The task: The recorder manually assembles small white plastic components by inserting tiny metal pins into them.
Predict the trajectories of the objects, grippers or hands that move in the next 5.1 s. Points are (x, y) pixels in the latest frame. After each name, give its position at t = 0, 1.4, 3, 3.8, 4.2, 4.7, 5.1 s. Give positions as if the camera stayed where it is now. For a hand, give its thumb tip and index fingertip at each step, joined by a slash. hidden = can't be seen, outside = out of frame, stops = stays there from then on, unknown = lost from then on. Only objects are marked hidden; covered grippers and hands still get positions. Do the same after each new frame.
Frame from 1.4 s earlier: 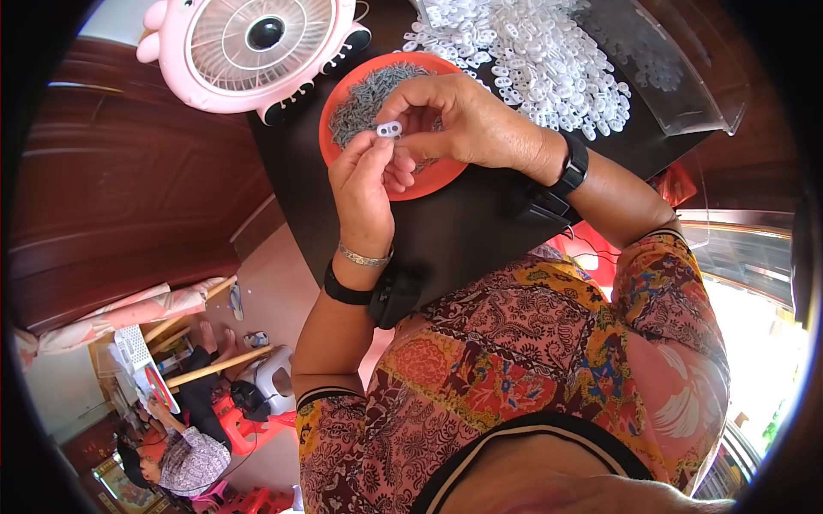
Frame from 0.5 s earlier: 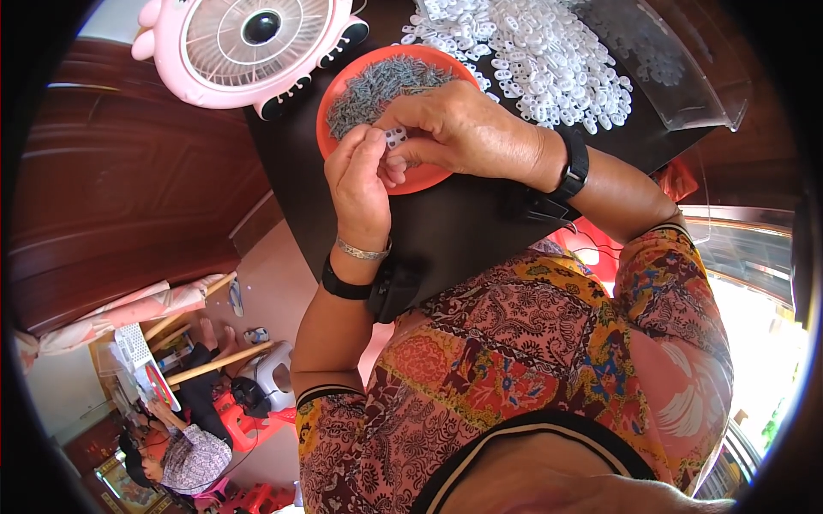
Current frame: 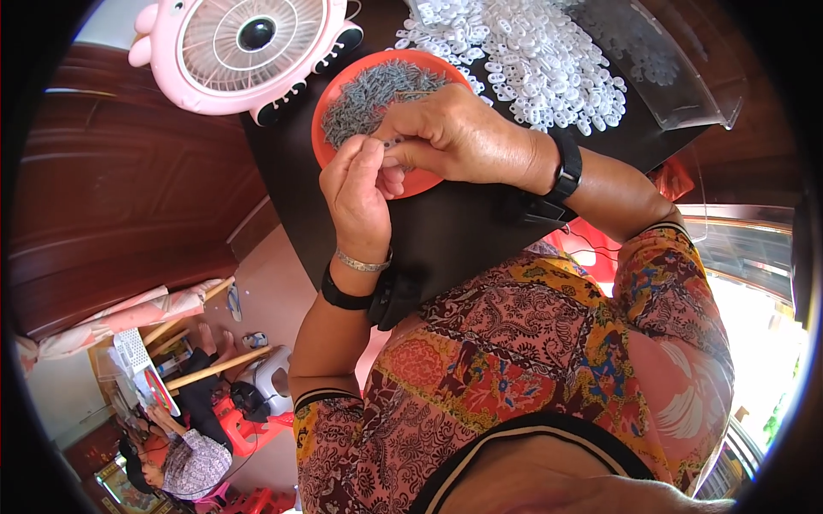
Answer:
small white plastic clip with loops: hidden (409, 120) (370, 131) (370, 131) (347, 131) (351, 131) (359, 130)
left hand: (372, 140)/(395, 153) (359, 132)/(379, 147) (358, 127)/(384, 139) (364, 130)/(380, 140) (343, 131)/(358, 139) (347, 130)/(361, 141) (359, 130)/(370, 140)
right hand: (391, 162)/(388, 149) (464, 56)/(457, 46) (383, 125)/(372, 117) (387, 140)/(367, 127) (420, 144)/(416, 137) (404, 127)/(409, 119) (396, 122)/(381, 118)

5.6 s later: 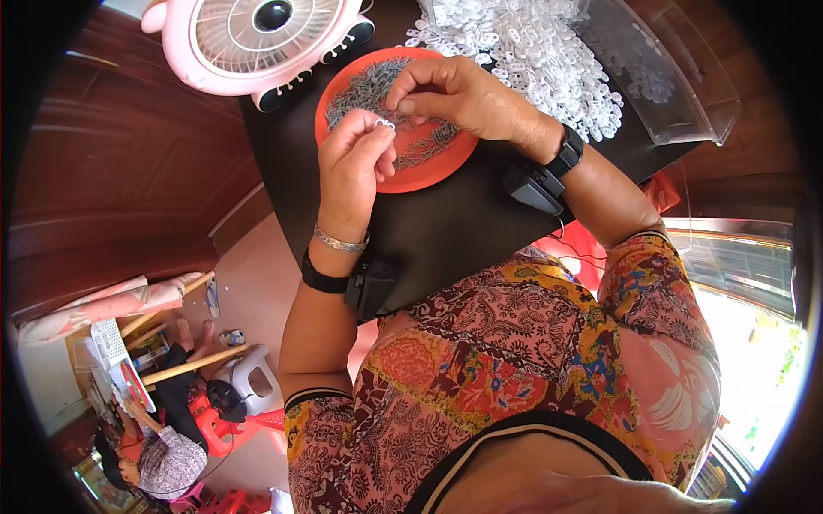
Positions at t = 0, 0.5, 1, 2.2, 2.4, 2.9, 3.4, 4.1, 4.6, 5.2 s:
small white plastic clip with loops: (385, 123) (391, 127) (398, 132) hidden hidden (399, 132) hidden hidden (386, 126) (387, 128)
left hand: (386, 125)/(390, 136) (394, 130)/(396, 138) (399, 134)/(402, 144) stops
right hand: (402, 110)/(391, 108) (403, 117)/(391, 111) (404, 125)/(394, 119) (398, 124)/(405, 119) (398, 128)/(410, 123) (400, 114)/(406, 115) (401, 118)/(410, 116) (391, 122)/(399, 119) (483, 51)/(483, 46) (422, 75)/(411, 71)

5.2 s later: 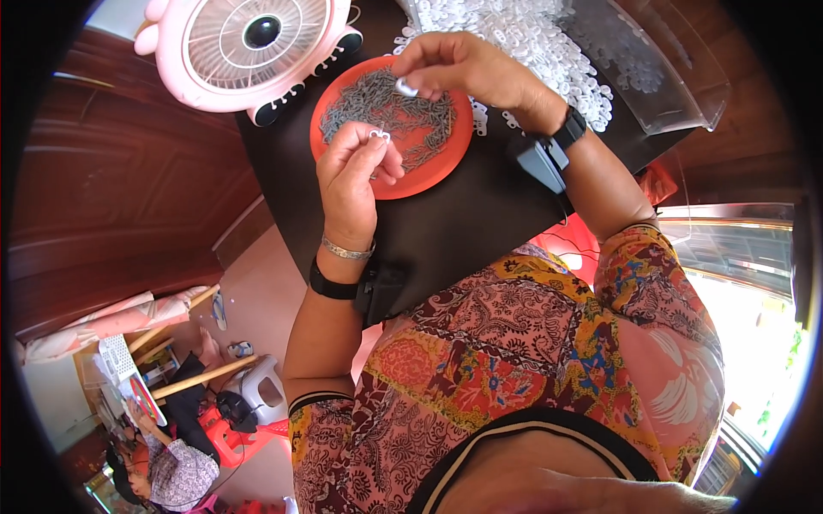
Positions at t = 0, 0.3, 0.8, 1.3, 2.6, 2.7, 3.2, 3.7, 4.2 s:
white oval plastic piece: (406, 87) (381, 126) (380, 131) (386, 108) (384, 121) (384, 122) (382, 131) (378, 128) (383, 134)
left hand: (377, 136)/(386, 148) (363, 135)/(380, 139) (359, 137)/(375, 139) (370, 133)/(381, 141) (381, 138)/(386, 154) (382, 139)/(387, 153) (381, 139)/(386, 156) (371, 134)/(384, 146) (366, 130)/(385, 142)
right hand: (411, 81)/(400, 78) (393, 128)/(377, 124) (393, 137)/(373, 129) (391, 105)/(382, 106) (392, 120)/(383, 115) (392, 120)/(384, 116) (392, 128)/(384, 125) (390, 150)/(379, 127) (387, 157)/(377, 130)

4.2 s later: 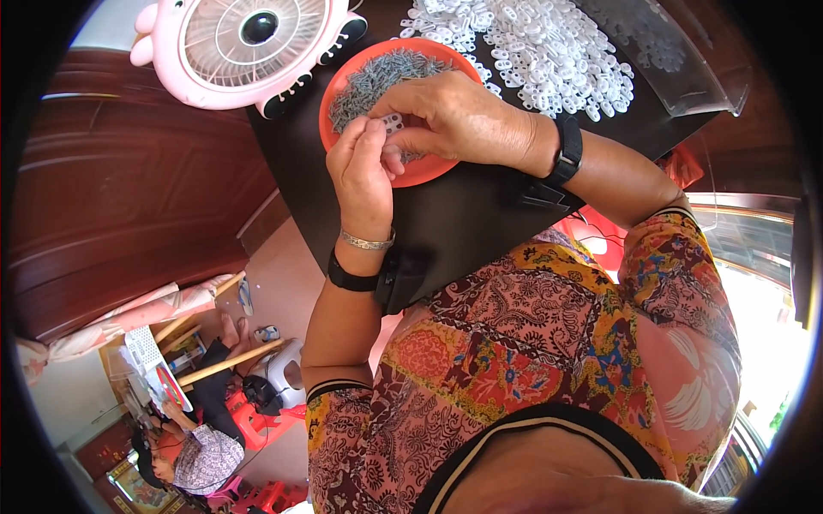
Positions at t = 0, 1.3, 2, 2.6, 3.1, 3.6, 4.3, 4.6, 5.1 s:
white oval plastic piece: (391, 122) outside hidden hidden hidden hidden hidden hidden hidden
small white plastic clip with loops: hidden hidden hidden (401, 99) (389, 121) (396, 124) (378, 121) (370, 120) (387, 123)
right hand: (397, 145)/(385, 118) outside (474, 43)/(480, 38) (418, 101)/(415, 90) (416, 131)/(404, 120) (418, 133)/(399, 120) (432, 129)/(430, 118) (429, 138)/(422, 129) (410, 111)/(419, 111)

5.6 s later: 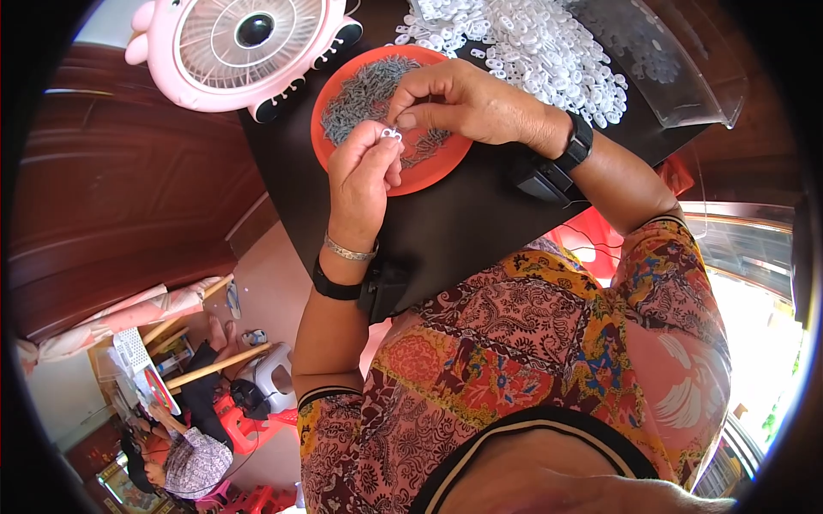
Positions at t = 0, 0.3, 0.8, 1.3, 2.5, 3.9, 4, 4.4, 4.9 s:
small white plastic clip with loops: (391, 134) (391, 135) (391, 134) (396, 138) (382, 133) (381, 132) (381, 131) (376, 132) (371, 133)
left hand: (392, 137)/(399, 149) (392, 140)/(399, 152) (392, 139)/(398, 152) (397, 141)/(401, 157) (382, 136)/(387, 152) (379, 134)/(398, 141) (377, 134)/(397, 141) (373, 133)/(386, 147) (362, 135)/(381, 147)
right hand: (403, 122)/(399, 123) (404, 125)/(403, 124) (406, 122)/(407, 118) (409, 132)/(412, 126) (492, 53)/(500, 46) (401, 118)/(393, 116) (401, 119)/(394, 117) (402, 111)/(393, 106) (404, 147)/(383, 134)

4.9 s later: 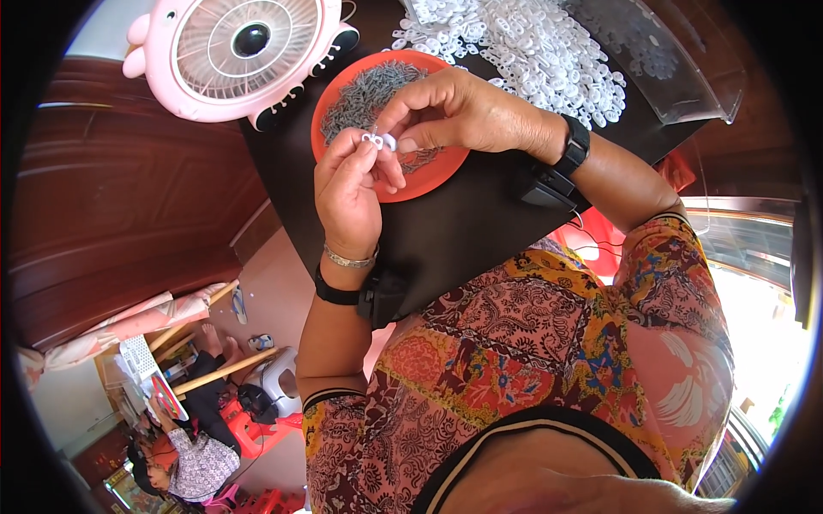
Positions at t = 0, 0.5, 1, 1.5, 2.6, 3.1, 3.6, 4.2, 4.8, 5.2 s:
small white plastic clip with loops: (372, 139) (382, 137) (386, 138) (390, 139) (387, 138) (392, 140) hidden hidden hidden hidden
white oval plastic piece: (388, 141) (393, 114) (393, 119) (393, 129) (385, 131) (392, 136) (396, 140) hidden hidden hidden
left hand: (363, 141)/(381, 153) (379, 138)/(388, 155) (383, 139)/(392, 155) (387, 141)/(395, 157) (375, 132)/(396, 140) (371, 133)/(395, 145) (375, 141)/(401, 148) (370, 138)/(396, 148) (370, 138)/(394, 146) (375, 133)/(396, 146)
right hand: (404, 153)/(383, 140) (402, 109)/(391, 105) (401, 115)/(393, 111) (402, 125)/(393, 122) (400, 159)/(380, 133) (401, 155)/(382, 134) (400, 157)/(395, 144) unknown

